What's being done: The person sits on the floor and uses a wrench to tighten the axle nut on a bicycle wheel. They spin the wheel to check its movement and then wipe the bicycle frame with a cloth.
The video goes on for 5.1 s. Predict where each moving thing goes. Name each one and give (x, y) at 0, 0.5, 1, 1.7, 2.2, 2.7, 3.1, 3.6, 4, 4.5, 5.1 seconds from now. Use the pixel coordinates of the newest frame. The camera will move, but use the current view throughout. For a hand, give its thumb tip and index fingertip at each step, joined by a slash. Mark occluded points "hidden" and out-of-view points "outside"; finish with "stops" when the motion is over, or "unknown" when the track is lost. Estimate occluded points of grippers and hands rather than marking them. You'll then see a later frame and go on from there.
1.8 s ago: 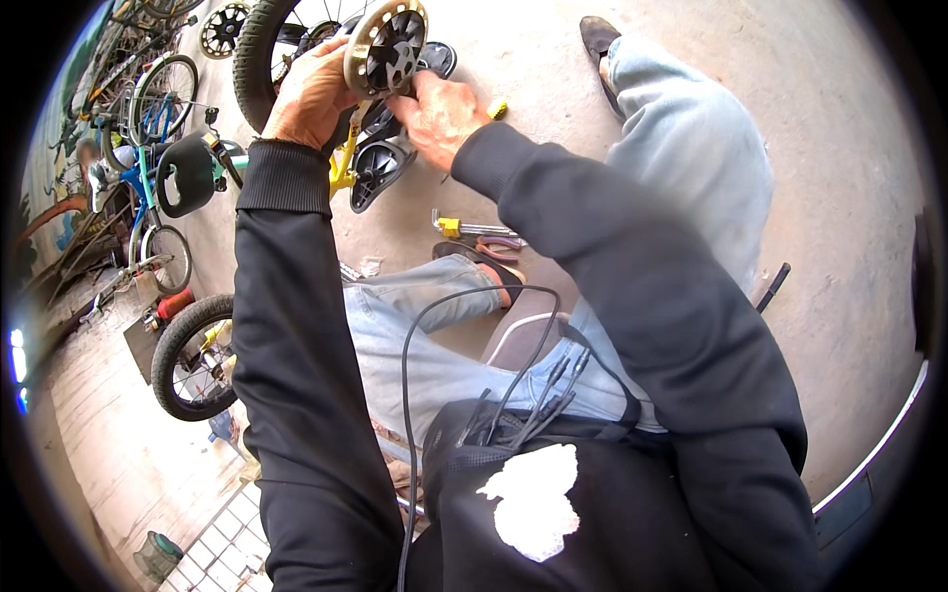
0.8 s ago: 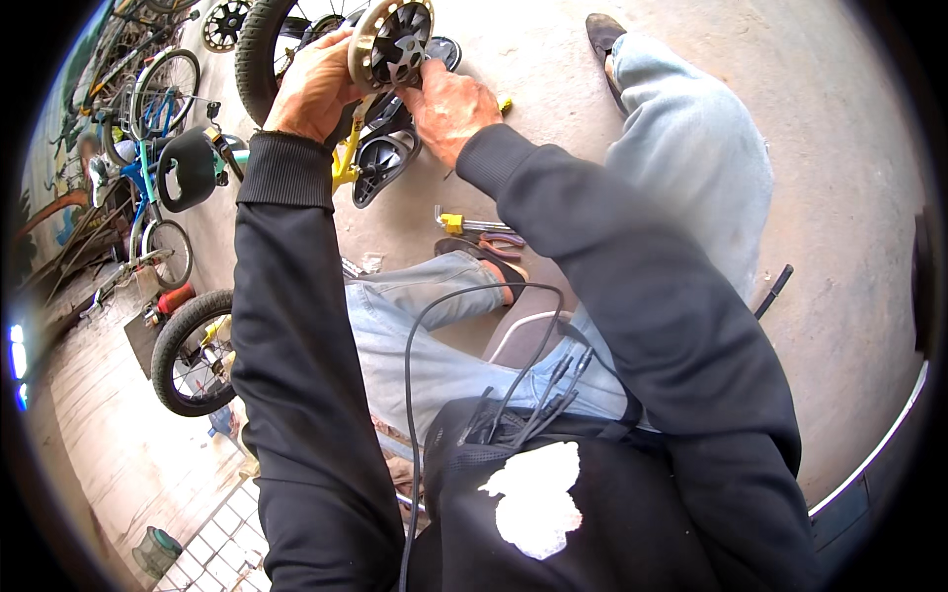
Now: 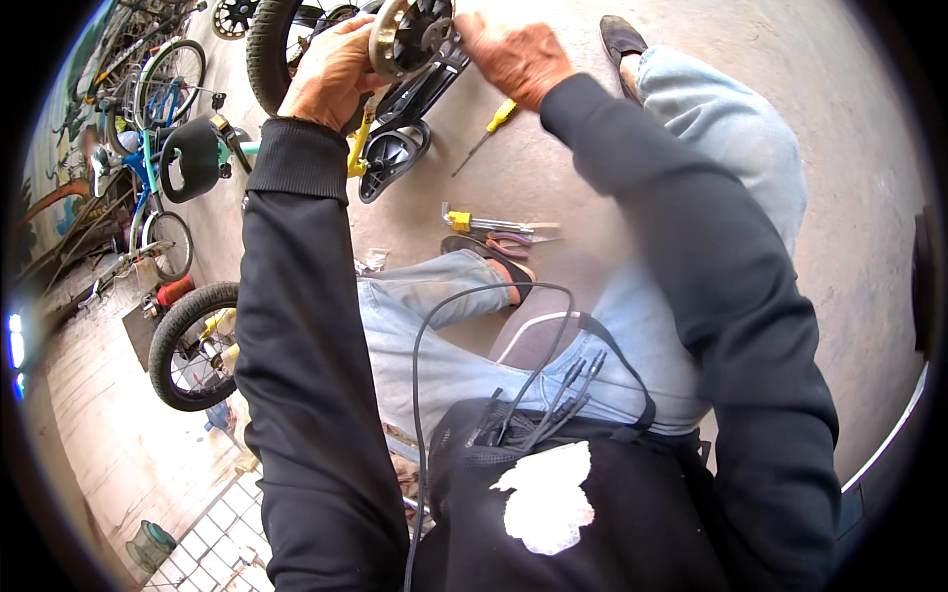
flat silver multi-hole wrench: (450, 36) (463, 62) (389, 84) (383, 89) (403, 66) (386, 92) (406, 67) (415, 62) (422, 56) (436, 50) (451, 12)
training wheel with black hub and translucent tire: (412, 34) (413, 29) (412, 25) (412, 27) (411, 26) (413, 26) (412, 26) (410, 26) (409, 26) (410, 30) (389, 39)
left hand: (388, 22)/(400, 19) (386, 23)/(398, 20) (385, 23)/(390, 20) (382, 28)/(392, 25) (378, 25)/(391, 22) (380, 27)/(392, 22) (383, 23)/(393, 18) (380, 23)/(388, 18) (382, 22)/(391, 18) (380, 28)/(393, 28) (388, 293)/(378, 289)
right hand: (460, 36)/(469, 22) (450, 64)/(460, 88) (392, 57)/(381, 93) (388, 62)/(369, 98) (389, 72)/(399, 99) (391, 72)/(397, 96) (404, 103)/(407, 87) (418, 90)/(433, 84) (423, 87)/(445, 73) (445, 69)/(461, 53) (439, 37)/(463, 39)

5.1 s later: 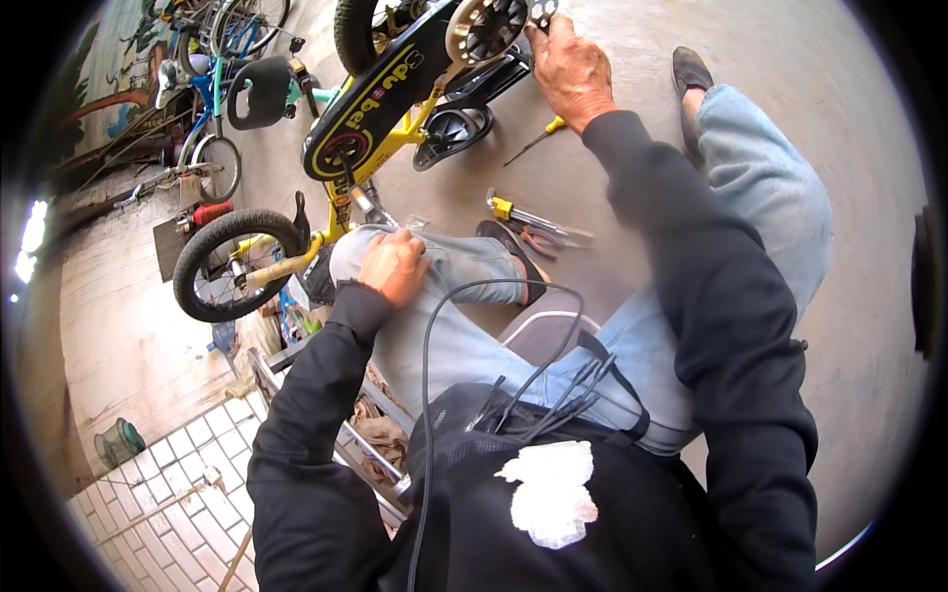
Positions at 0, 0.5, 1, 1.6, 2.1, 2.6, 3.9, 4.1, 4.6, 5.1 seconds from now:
flat silver multi-hole wrench: (542, 13) outside (552, 48) (503, 62) (484, 53) (483, 64) (469, 54) (459, 56) (446, 44) (443, 48)
training wheel with black hub and translucent tire: (487, 24) (487, 24) (487, 24) (490, 24) (493, 18) (497, 21) stops
left hand: (424, 261)/(415, 255) (368, 174)/(362, 166) (394, 133)/(391, 129) (463, 2)/(476, 2) (458, 7)/(468, 4) (458, 18)/(468, 15) (466, 14)/(477, 12) (469, 17)/(480, 11) (462, 16)/(466, 8) (460, 20)/(469, 9)
right hand: (527, 34)/(548, 41) (540, 12)/(551, 26) (537, 50)/(537, 56) (489, 71)/(510, 57) (468, 56)/(488, 50) (467, 72)/(497, 66) (460, 49)/(479, 60) (466, 33)/(473, 55) (456, 19)/(467, 50) (454, 25)/(473, 53)

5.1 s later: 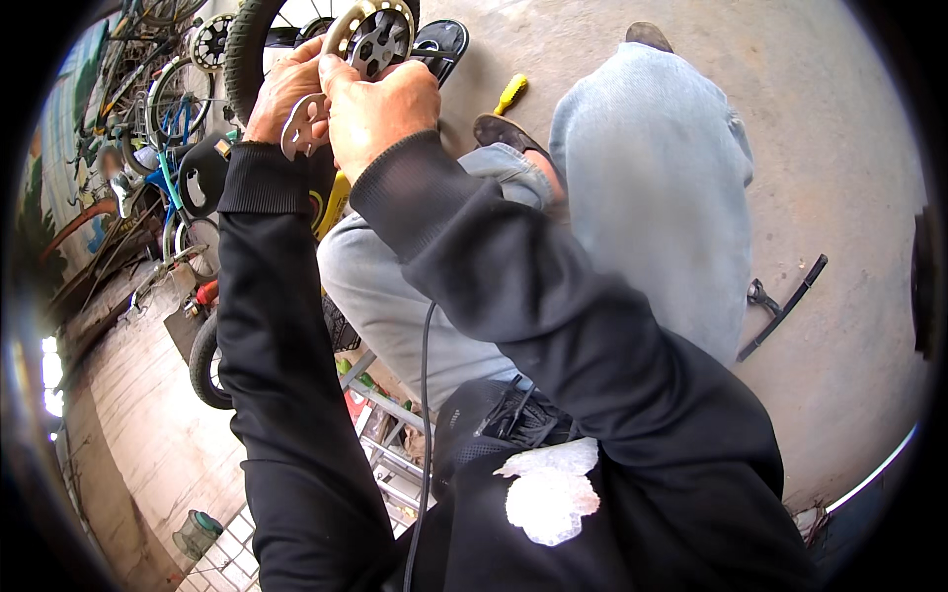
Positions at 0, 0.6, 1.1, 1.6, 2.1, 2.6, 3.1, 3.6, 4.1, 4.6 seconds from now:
flat silver multi-hole wrench: (329, 95) (373, 90) (386, 109) (439, 77) (450, 56) (458, 31) (468, 1) outside outside outside
training wheel with black hub and translucent tire: (369, 41) (374, 50) (384, 53) (401, 52) (409, 52) (411, 61) (406, 57) (402, 61) stops
left hand: (341, 53)/(349, 36) (351, 46)/(367, 35) (360, 46)/(372, 43) (376, 41)/(388, 50) (369, 49)/(386, 49) (376, 64)/(391, 57) (370, 55)/(391, 50) stops
right hand: (326, 70)/(364, 84) (353, 108)/(400, 79) (367, 133)/(381, 133) (424, 93)/(439, 72) (447, 73)/(450, 51) (478, 54)/(484, 24) (478, 19)/outside outside outside outside

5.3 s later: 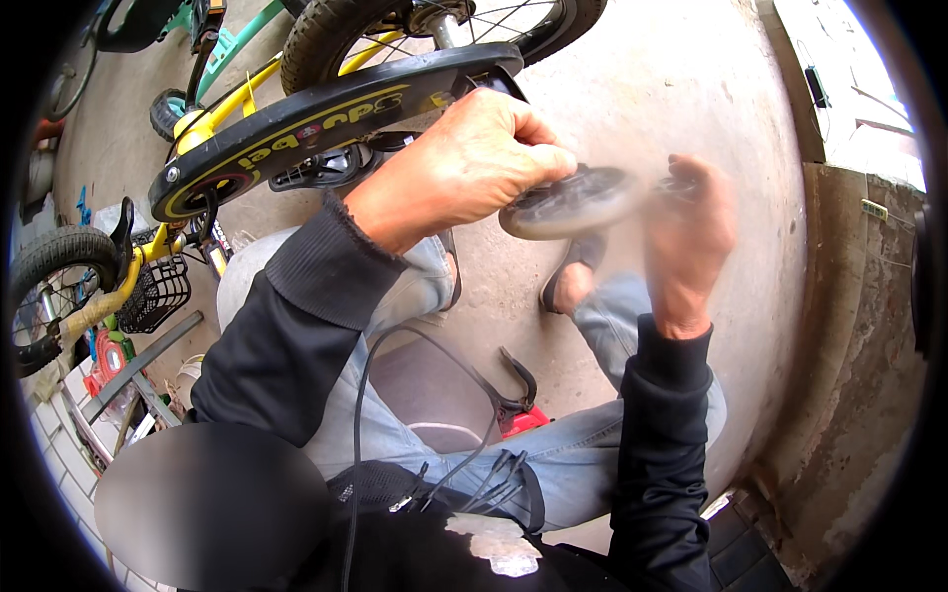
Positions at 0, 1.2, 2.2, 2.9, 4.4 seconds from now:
flat silver multi-hole wrench: (670, 188) (662, 207) (629, 303) (558, 282) hidden
training wheel with black hub and translucent tire: (570, 201) (563, 199) (565, 202) (566, 201) (591, 217)
left hand: (579, 166)/(562, 170) (574, 166)/(557, 171) (570, 156)/(556, 173) (565, 157)/(561, 172) (546, 107)/(548, 119)
right hand: (651, 190)/(678, 163) (659, 223)/(687, 200) (586, 347)/(582, 307) (520, 361)/(517, 330) unknown

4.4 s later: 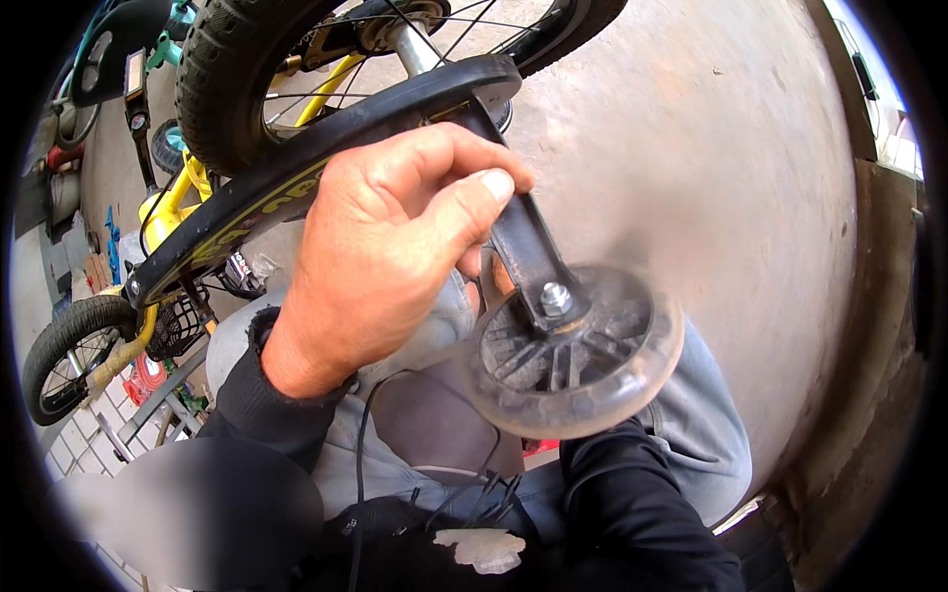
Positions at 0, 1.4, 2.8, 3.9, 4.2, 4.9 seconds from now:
training wheel with black hub and translucent tire: (572, 349) (574, 350) (564, 310) (529, 193) (530, 220) (543, 237)
left hand: (509, 177)/(524, 184) (509, 190)/(527, 192) (515, 168)/(524, 172) (529, 166)/(522, 162) (536, 176)/(531, 180) (536, 208)/(539, 199)

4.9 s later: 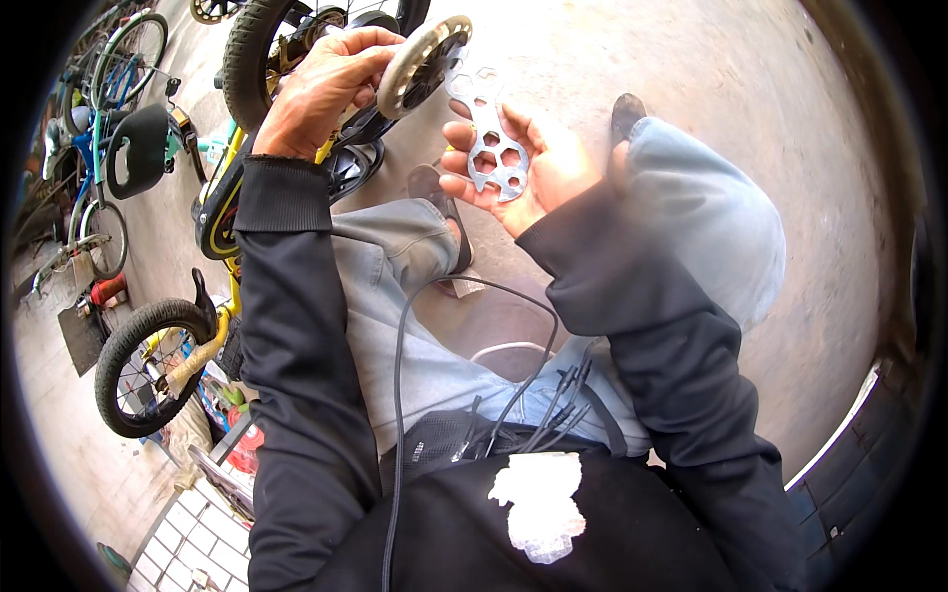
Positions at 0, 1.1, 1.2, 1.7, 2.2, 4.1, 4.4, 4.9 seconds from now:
flat silver multi-hole wrench: (489, 130) (452, 131) (445, 133) (437, 107) (445, 110) (440, 93) (444, 97) (410, 145)
right hand: (510, 106)/(460, 115) (448, 133)/(437, 129) (435, 146)/(429, 143) (439, 138)/(449, 108) (449, 132)/(457, 109) (438, 124)/(449, 106) (436, 131)/(448, 113) (425, 112)/(411, 120)

